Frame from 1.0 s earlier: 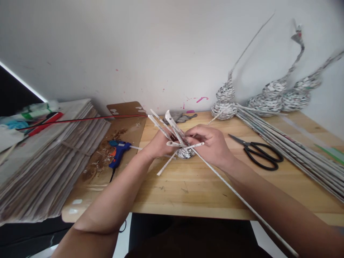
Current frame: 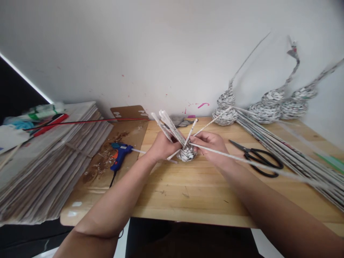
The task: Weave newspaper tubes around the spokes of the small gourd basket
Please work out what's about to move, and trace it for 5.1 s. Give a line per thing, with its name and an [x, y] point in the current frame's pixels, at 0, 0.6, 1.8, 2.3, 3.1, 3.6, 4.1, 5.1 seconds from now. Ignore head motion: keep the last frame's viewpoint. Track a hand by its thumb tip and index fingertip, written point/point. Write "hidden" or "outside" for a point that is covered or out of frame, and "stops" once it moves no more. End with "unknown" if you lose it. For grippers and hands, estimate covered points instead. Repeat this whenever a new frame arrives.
right hand: [188, 137]/[190, 142] [188, 143]/[185, 139] [191, 134]/[195, 137] [193, 132]/[197, 137] [189, 136]/[190, 138] [188, 138]/[192, 146] [186, 144]/[188, 140] [190, 140]/[190, 142]

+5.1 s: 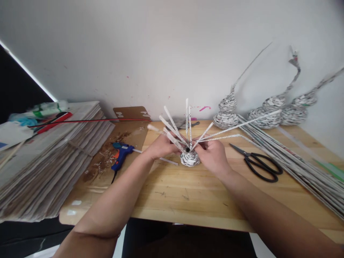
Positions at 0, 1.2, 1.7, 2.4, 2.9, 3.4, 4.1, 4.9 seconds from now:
small woven newspaper gourd basket with spokes: [190, 157] [190, 158] [190, 158] [188, 157] [189, 160] [190, 159] [193, 162] [197, 170]
left hand: [187, 149]/[188, 145] [187, 147]/[185, 143] [185, 151]/[186, 148] [182, 148]/[182, 147] [187, 151]/[186, 149] [185, 150]/[186, 146] [191, 154]/[189, 150] [195, 156]/[194, 156]
right hand: [192, 142]/[191, 145] [194, 146]/[195, 147] [192, 141]/[195, 145] [201, 134]/[211, 145] [189, 147]/[189, 148] [193, 140]/[196, 142] [192, 140]/[196, 141] [195, 143]/[192, 145]

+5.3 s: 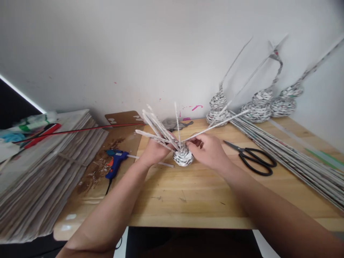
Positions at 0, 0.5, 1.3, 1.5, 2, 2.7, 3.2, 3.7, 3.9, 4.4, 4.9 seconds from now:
left hand: [177, 144]/[177, 144] [179, 145]/[178, 146] [181, 149]/[180, 149] [182, 148]/[179, 149] [179, 144]/[177, 144] [184, 146]/[181, 145] [185, 146]/[180, 146] [185, 146]/[178, 145] [184, 147]/[179, 146] [182, 147]/[178, 146] [184, 149]/[182, 146]
right hand: [188, 143]/[187, 145] [185, 140]/[190, 153] [186, 148]/[182, 146] [187, 148]/[181, 142] [185, 143]/[192, 154] [185, 145]/[183, 146] [181, 150]/[181, 148] [188, 140]/[190, 143] [185, 143]/[186, 142] [184, 144]/[190, 145] [185, 143]/[189, 145]

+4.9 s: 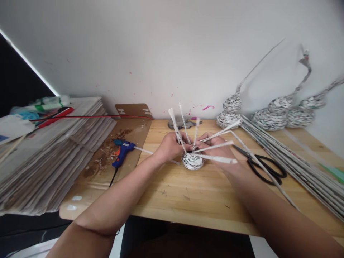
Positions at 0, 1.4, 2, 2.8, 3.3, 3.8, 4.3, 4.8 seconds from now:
small woven newspaper gourd basket with spokes: [193, 159] [195, 164] [186, 147] [188, 153] [187, 154] stops
left hand: [193, 148]/[191, 145] [194, 154]/[194, 151] [181, 137]/[180, 137] [186, 141]/[186, 141] [188, 143]/[186, 142] [183, 146]/[185, 144] [185, 150]/[185, 146] [187, 148]/[186, 144]
right hand: [195, 142]/[198, 144] [194, 143]/[196, 143] [211, 131]/[213, 123] [190, 146]/[195, 143] [187, 151]/[191, 150] [187, 151]/[189, 148] [185, 154]/[187, 150] [186, 154]/[188, 151]

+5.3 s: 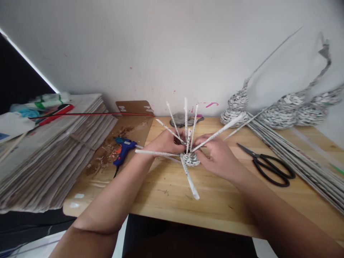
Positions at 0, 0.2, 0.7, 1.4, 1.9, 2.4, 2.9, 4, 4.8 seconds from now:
small woven newspaper gourd basket with spokes: [191, 157] [191, 158] [195, 159] [198, 161] [198, 159] [198, 158] [196, 154] [198, 157] [196, 158]
left hand: [189, 151]/[190, 145] [189, 153]/[191, 146] [195, 151]/[196, 142] [196, 154]/[195, 150] [196, 151]/[195, 148] [197, 147]/[197, 147] [197, 145]/[195, 143] [199, 147]/[197, 147] [197, 144]/[195, 142]
right hand: [198, 150]/[192, 151] [196, 147]/[192, 151] [195, 148]/[194, 149] [195, 147]/[195, 149] [195, 143]/[200, 143] [197, 141]/[204, 142] [197, 139]/[202, 138] [202, 133]/[199, 136] [198, 141]/[201, 134]

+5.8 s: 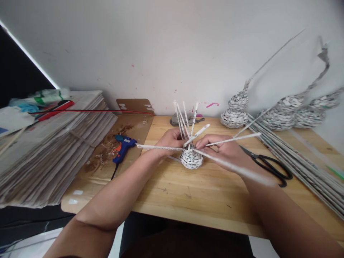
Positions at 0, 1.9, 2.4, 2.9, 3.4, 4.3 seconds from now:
small woven newspaper gourd basket with spokes: [192, 158] [192, 164] [193, 165] [196, 169] [195, 168] [193, 164]
left hand: [197, 146]/[191, 143] [201, 155]/[196, 150] [200, 153]/[195, 150] [199, 157]/[197, 154] [196, 159]/[193, 155] [196, 156]/[191, 147]
right hand: [201, 148]/[198, 150] [197, 153]/[196, 155] [197, 157]/[194, 155] [199, 159]/[196, 157] [198, 158]/[194, 157] [200, 152]/[198, 149]

